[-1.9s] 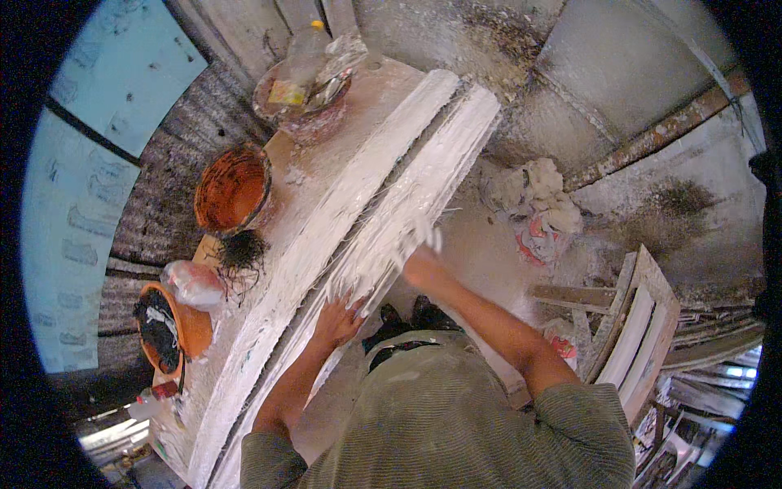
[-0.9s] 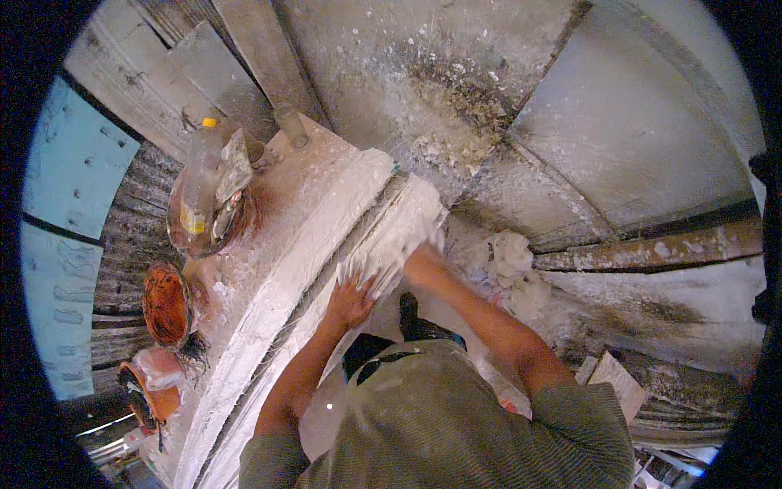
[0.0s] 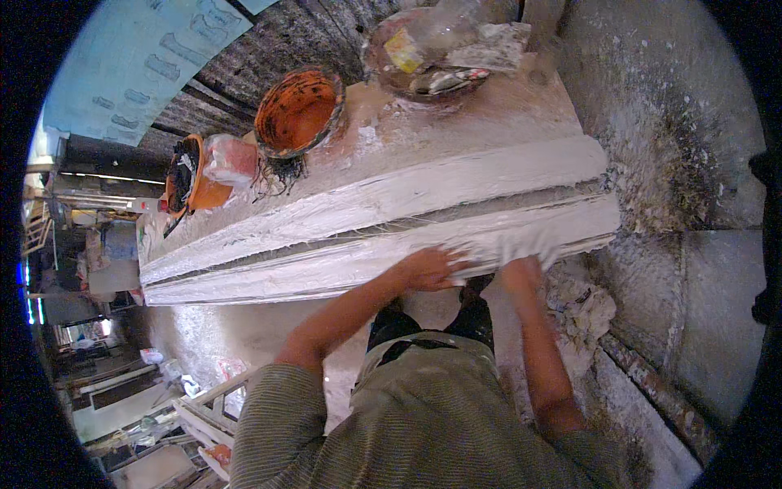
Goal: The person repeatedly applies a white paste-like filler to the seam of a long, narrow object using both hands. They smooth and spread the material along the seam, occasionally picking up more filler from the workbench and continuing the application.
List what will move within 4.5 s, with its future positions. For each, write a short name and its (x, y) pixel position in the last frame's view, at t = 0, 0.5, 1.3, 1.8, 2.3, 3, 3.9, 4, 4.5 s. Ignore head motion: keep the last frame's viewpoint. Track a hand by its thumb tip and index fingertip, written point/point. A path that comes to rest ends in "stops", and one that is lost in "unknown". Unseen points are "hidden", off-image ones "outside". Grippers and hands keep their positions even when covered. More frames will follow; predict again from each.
left hand: (458, 283)/(471, 260) (312, 299)/(323, 282) (341, 288)/(354, 263) (422, 272)/(441, 247) (465, 264)/(483, 240) (457, 285)/(475, 262) (243, 309)/(251, 294) (237, 308)/(241, 292) (227, 323)/(219, 319)
right hand: (508, 258)/(520, 244) (320, 294)/(335, 264) (475, 237)/(483, 236) (526, 221)/(531, 221) (527, 235)/(531, 234) (600, 221)/(602, 222) (311, 297)/(326, 276) (276, 309)/(285, 280) (252, 301)/(248, 289)

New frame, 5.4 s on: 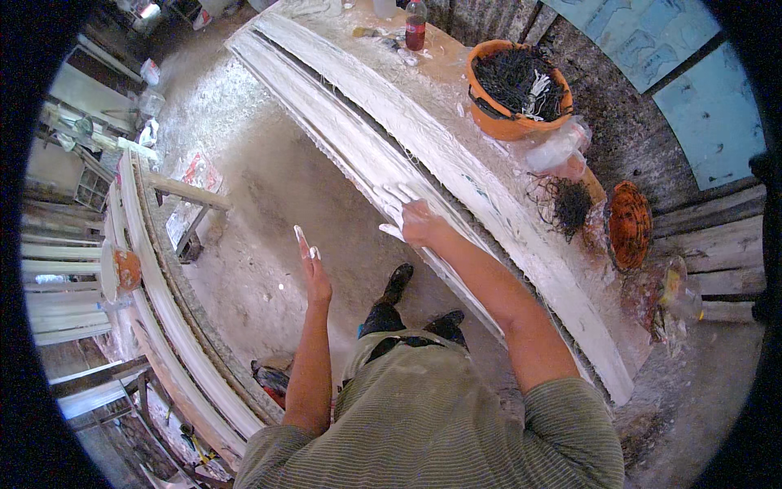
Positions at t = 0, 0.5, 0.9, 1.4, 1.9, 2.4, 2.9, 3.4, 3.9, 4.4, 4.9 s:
left hand: (314, 252)/(299, 234) (346, 245)/(334, 225) (420, 260)/(433, 238) (471, 294)/(497, 286) (498, 308)/(518, 300) (481, 302)/(498, 284) (468, 302)/(484, 279) (395, 256)/(402, 231) (268, 189)/(267, 171) (212, 197)/(210, 192) (180, 156)/(182, 151)
right hand: (382, 229)/(381, 193) (468, 321)/(471, 292) (479, 331)/(482, 308) (558, 404)/(567, 401) (520, 346)/(521, 346) (583, 399)/(596, 393) (589, 404)/(593, 405) (531, 340)/(538, 333) (376, 169)/(381, 149) (296, 117)/(287, 111) (278, 86)/(283, 86)

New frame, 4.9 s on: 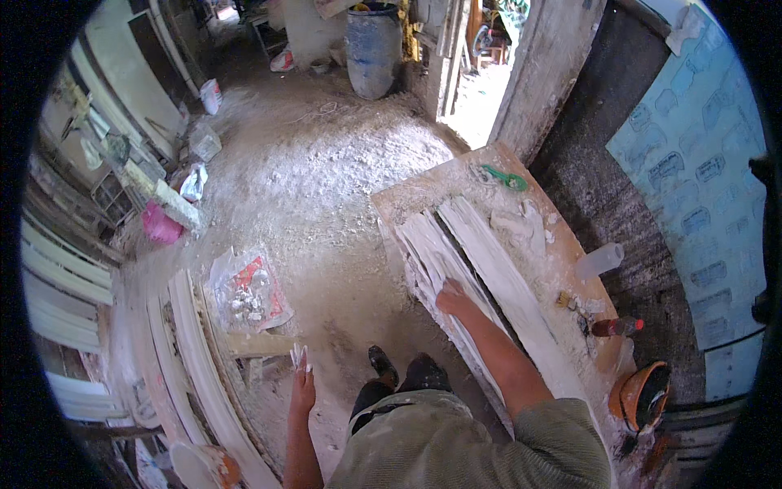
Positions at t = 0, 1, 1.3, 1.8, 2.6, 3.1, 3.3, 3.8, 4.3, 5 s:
small clump of plaster-coated fibers: hidden (466, 221) (467, 200) (448, 203) hidden hidden hidden hidden hidden hidden
left hand: (307, 372)/(303, 356) (402, 228)/(409, 212) (451, 194)/(455, 190) (443, 202)/(445, 198) (434, 212)/(438, 208) (440, 197)/(444, 190) (450, 216)/(457, 213) (452, 220)/(455, 216) (450, 210)/(455, 203) (432, 200)/(439, 193)
right hand: (442, 304)/(446, 303) (460, 228)/(463, 219) (469, 205)/(470, 201) (450, 219)/(453, 223) (490, 286)/(491, 290) (522, 308)/(533, 314) (481, 257)/(490, 251) (440, 247)/(446, 240) (435, 222)/(457, 215) (434, 203)/(441, 209)

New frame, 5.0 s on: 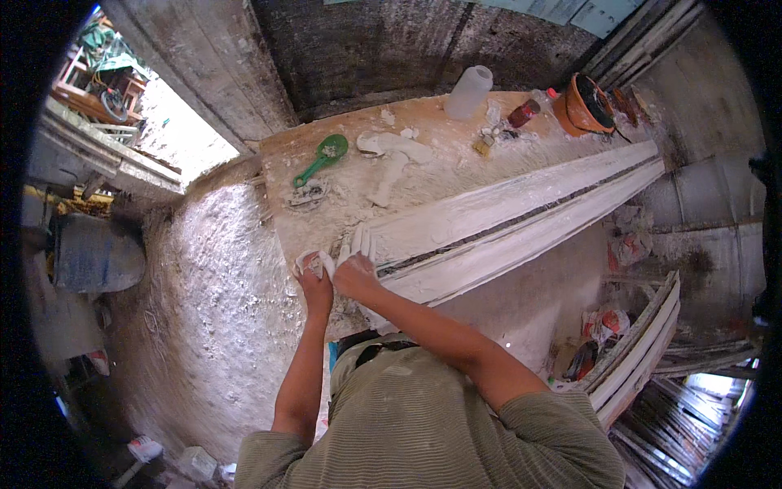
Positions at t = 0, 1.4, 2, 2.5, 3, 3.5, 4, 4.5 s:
left hand: (325, 267)/(316, 256) (461, 240)/(467, 214) (502, 235)/(510, 217) (387, 270)/(395, 240) (481, 230)/(489, 203) (455, 258)/(464, 235) (313, 304)/(294, 280) (333, 300)/(327, 274)
right hand: (335, 270)/(341, 260) (502, 212)/(509, 192) (526, 200)/(526, 204) (430, 248)/(435, 237) (523, 195)/(523, 200) (487, 226)/(489, 228) (360, 278)/(366, 246) (380, 266)/(385, 248)

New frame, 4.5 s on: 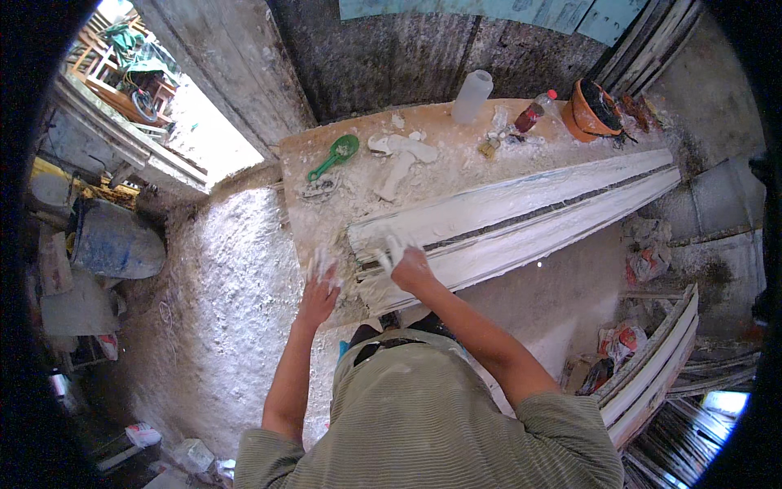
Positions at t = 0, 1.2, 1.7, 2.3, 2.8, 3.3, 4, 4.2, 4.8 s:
left hand: (337, 287)/(333, 261) (348, 273)/(356, 261) (444, 241)/(451, 230) (409, 249)/(417, 234) (356, 273)/(363, 256) (406, 254)/(418, 238) (509, 219)/(509, 206) (519, 221)/(518, 212) (506, 211)/(508, 195)
right hand: (384, 257)/(390, 241) (449, 237)/(456, 242) (477, 219)/(479, 225) (446, 232)/(467, 211) (437, 238)/(449, 227) (440, 248)/(442, 249) (542, 206)/(550, 198) (533, 215)/(537, 215) (552, 194)/(564, 186)

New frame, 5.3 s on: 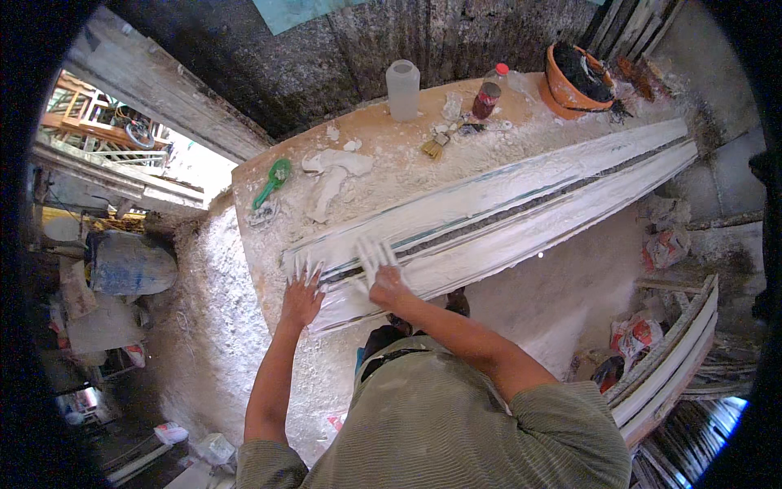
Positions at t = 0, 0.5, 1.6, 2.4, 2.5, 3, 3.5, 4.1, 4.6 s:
left hand: (324, 293)/(318, 267) (358, 281)/(363, 264) (495, 225)/(497, 203) (503, 216)/(507, 200) (535, 202)/(537, 188) (577, 177)/(576, 165) (615, 169)/(614, 162) (555, 195)/(546, 173) (499, 234)/(484, 217)
right hand: (356, 277)/(364, 241) (412, 231)/(415, 229) (523, 214)/(524, 214) (549, 194)/(551, 195) (572, 183)/(573, 187) (607, 165)/(605, 161) (619, 164)/(618, 166) (598, 169)/(607, 156) (559, 196)/(561, 184)

